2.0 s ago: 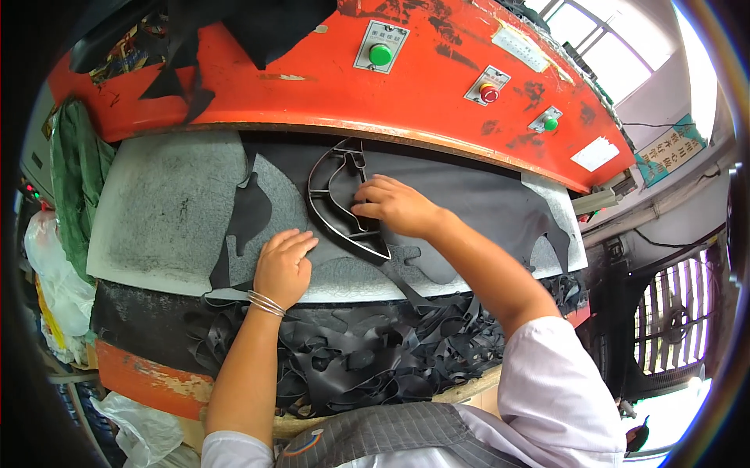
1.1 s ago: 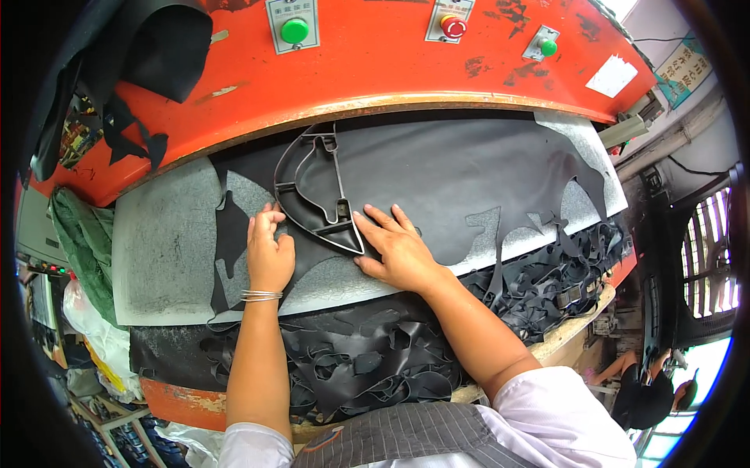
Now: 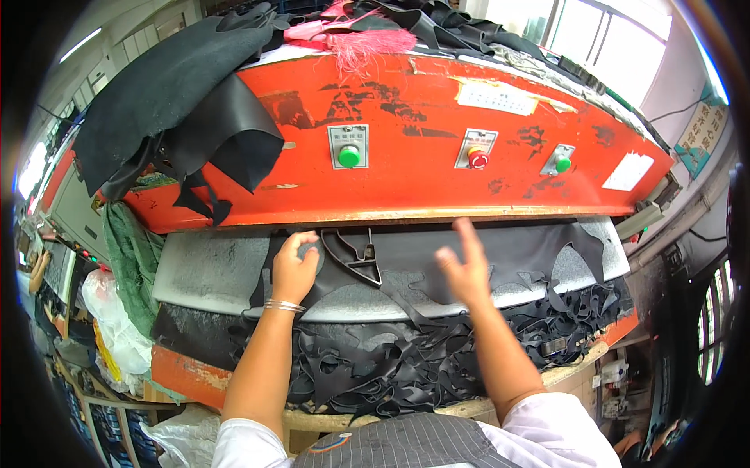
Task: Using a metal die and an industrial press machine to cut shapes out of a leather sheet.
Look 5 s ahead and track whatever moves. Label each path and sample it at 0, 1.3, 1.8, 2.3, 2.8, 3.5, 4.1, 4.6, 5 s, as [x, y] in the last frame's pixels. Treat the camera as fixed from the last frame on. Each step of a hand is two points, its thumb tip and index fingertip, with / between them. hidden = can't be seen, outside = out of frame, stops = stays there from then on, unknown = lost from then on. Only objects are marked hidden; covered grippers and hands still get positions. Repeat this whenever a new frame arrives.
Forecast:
curved metal cutting die: [353, 255] [353, 255] [353, 255] [353, 255] [343, 226] [357, 228] [348, 284] [487, 356] [495, 371]
sliding press table with white cutting board: [387, 304] [387, 304] [405, 292] [399, 284] [411, 301] stops
cut black leather piece: hidden hidden hidden hidden hidden hidden hidden [479, 367] [477, 325]
left hand: [314, 249]/[315, 238] [386, 248]/[377, 263] [368, 409]/[357, 409] [370, 417]/[361, 414] [339, 295]/[335, 275] [346, 300]/[341, 278] [339, 299]/[369, 289] [519, 325]/[522, 334] [488, 322]/[487, 350]
right hand: [441, 252]/[461, 222] [579, 199]/[610, 189] [428, 433]/[431, 407] [429, 425]/[435, 409] [323, 264]/[353, 228] [335, 252]/[339, 239] [387, 356]/[376, 323] [541, 320]/[541, 303] [552, 329]/[551, 319]

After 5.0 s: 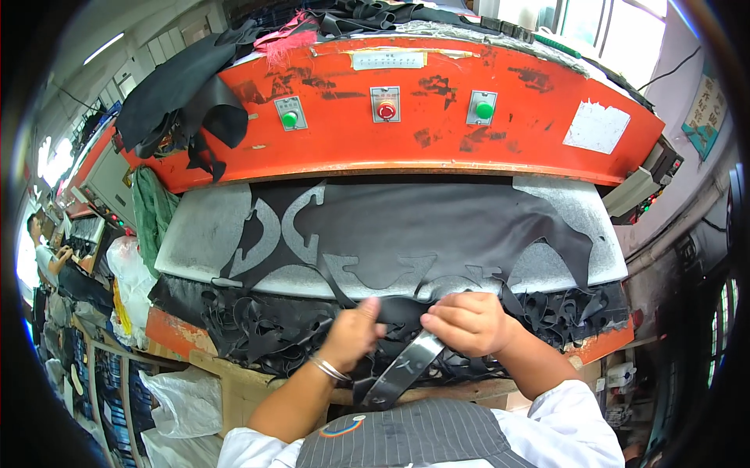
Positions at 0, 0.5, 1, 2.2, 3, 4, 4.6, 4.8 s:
curved metal cutting die: [408, 365] [427, 271] [408, 240] [408, 239] [412, 240] [412, 239] [407, 244] [407, 251]
cut black leather piece: [396, 312] [228, 322] [231, 302] stops
left hand: [377, 305]/[381, 335] [230, 290]/[243, 316] [312, 276]/[309, 262] [343, 267]/[342, 260] [347, 270]/[347, 262] [343, 268]/[343, 261] [342, 272]/[340, 262] [279, 237]/[278, 232]
right hand: [441, 328]/[429, 314] [472, 237]/[473, 230] [426, 224]/[437, 225] [461, 263]/[460, 240] [470, 267]/[468, 240] [466, 262]/[461, 238] [470, 272]/[474, 243] [488, 243]/[506, 215]

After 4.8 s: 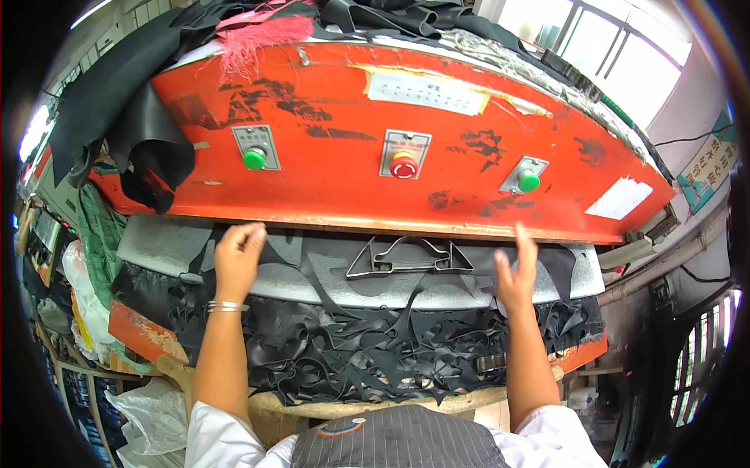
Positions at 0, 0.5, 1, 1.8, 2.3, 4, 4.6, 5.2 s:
curved metal cutting die: [410, 257] hidden hidden [417, 252] [458, 306] [338, 213] [344, 217] [350, 220]
sliding press table with white cutting board: [375, 295] [375, 295] [374, 287] [342, 294] stops
left hand: [267, 237]/[265, 231] [248, 235]/[238, 254] [372, 414]/[367, 403] [391, 257]/[368, 225] [434, 323]/[451, 309] [282, 212]/[277, 178] [285, 212]/[284, 180] [288, 216]/[290, 185]
right hand: [497, 254]/[517, 227] [544, 220]/[580, 203] [403, 419]/[408, 397] [415, 392]/[411, 370] [472, 335]/[463, 307] [379, 239]/[390, 201] [381, 231]/[398, 207] [385, 234]/[403, 210]

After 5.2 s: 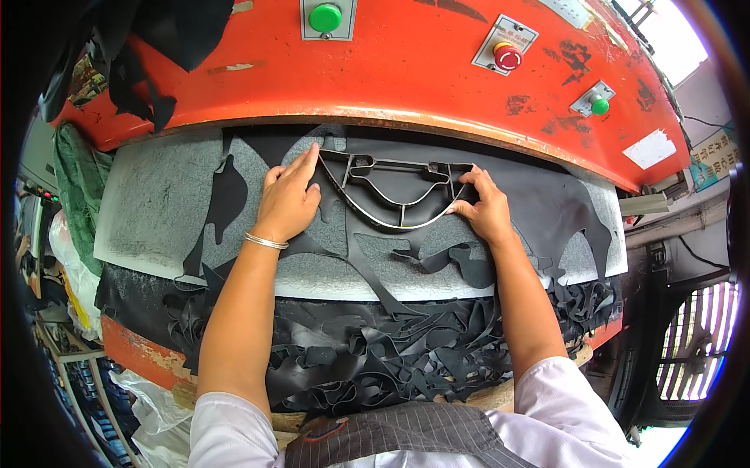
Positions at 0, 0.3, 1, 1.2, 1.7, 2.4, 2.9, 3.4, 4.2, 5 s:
curved metal cutting die: [398, 191] [399, 187] hidden hidden hidden [403, 184] [423, 175] [621, 216] [598, 227] [558, 222]
black leather sheet: [416, 193] [416, 193] [416, 193] [416, 193] [416, 193] [416, 193] [416, 193] [472, 180] [524, 198] [524, 198]
sliding press table with white cutting board: [363, 283] [363, 283] [363, 283] [363, 283] [382, 246] [408, 259] stops
left hand: [312, 190]/[314, 146] [311, 187]/[311, 144] [348, 212]/[333, 233] [374, 378]/[357, 384] [397, 420]/[389, 415] [369, 252]/[368, 229] [358, 242]/[348, 210] [464, 216]/[453, 182] [569, 291]/[566, 281] [505, 227]/[500, 186]
right hand: [444, 210]/[464, 179] [445, 209]/[463, 175] [651, 192]/[667, 190] [545, 310]/[567, 283] [414, 422]/[417, 411] [379, 231]/[380, 215] [414, 226]/[414, 203] [603, 255]/[611, 241] [576, 259]/[580, 247] [559, 241]/[568, 212]

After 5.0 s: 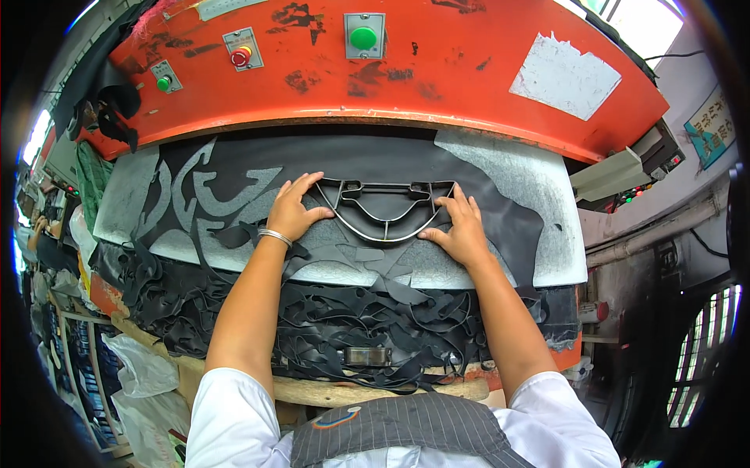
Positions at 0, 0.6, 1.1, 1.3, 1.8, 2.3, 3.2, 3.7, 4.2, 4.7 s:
curved metal cutting die: [386, 207] [382, 206] [375, 232] [375, 232] [375, 232] [375, 232] [379, 193] [502, 282] [458, 347] [446, 412]
sliding press table with white cutting board: [305, 267] [305, 267] [305, 267] [305, 267] [298, 237] [321, 232] [307, 259] stops
bunch of cut black leather pieces: hidden hidden hidden hidden hidden hidden hidden hidden [429, 330] [412, 371]
left hand: [330, 216]/[320, 174] [330, 210]/[319, 170] [131, 182]/[145, 178] [100, 172]/[115, 179] [296, 389]/[292, 386] [319, 392]/[314, 387] [301, 198]/[302, 175] [433, 299]/[441, 275] [450, 365]/[461, 345] [416, 362]/[429, 379]
right hand: [422, 237]/[438, 201] [420, 235]/[439, 204] [374, 209]/[402, 172] [347, 161]/[372, 151] [384, 410]/[399, 389] [394, 406]/[404, 385] [368, 235]/[377, 187] [482, 356]/[521, 295] [441, 406]/[448, 363] [440, 406]/[428, 411]

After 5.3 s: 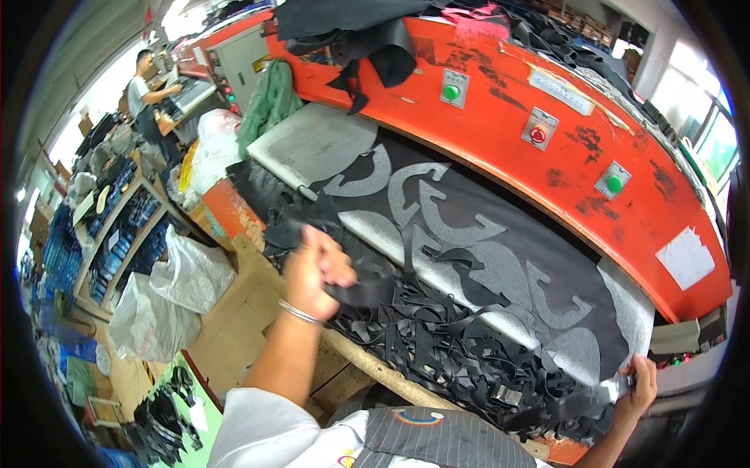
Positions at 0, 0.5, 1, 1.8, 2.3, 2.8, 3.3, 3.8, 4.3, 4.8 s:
curved metal cutting die: [592, 395] [587, 310] [575, 279] [590, 282] [600, 304] [595, 308] [601, 307] [598, 309] [576, 277] [577, 279]
black leather sheet: [492, 222] [492, 222] [492, 222] [492, 222] [492, 222] [492, 222] [492, 222] [517, 229] [547, 228] [547, 228]
left hand: [309, 225]/[326, 257] [420, 233]/[422, 207] [539, 278]/[543, 262] [553, 270]/[554, 261] [576, 271]/[579, 263] [577, 274]/[580, 264] [572, 277]/[576, 268] [536, 282]/[541, 270] stops
right hand: [628, 374]/[636, 361] [600, 316]/[601, 329] [590, 284]/[593, 293] [593, 322]/[609, 307] [589, 349]/[609, 340] unknown

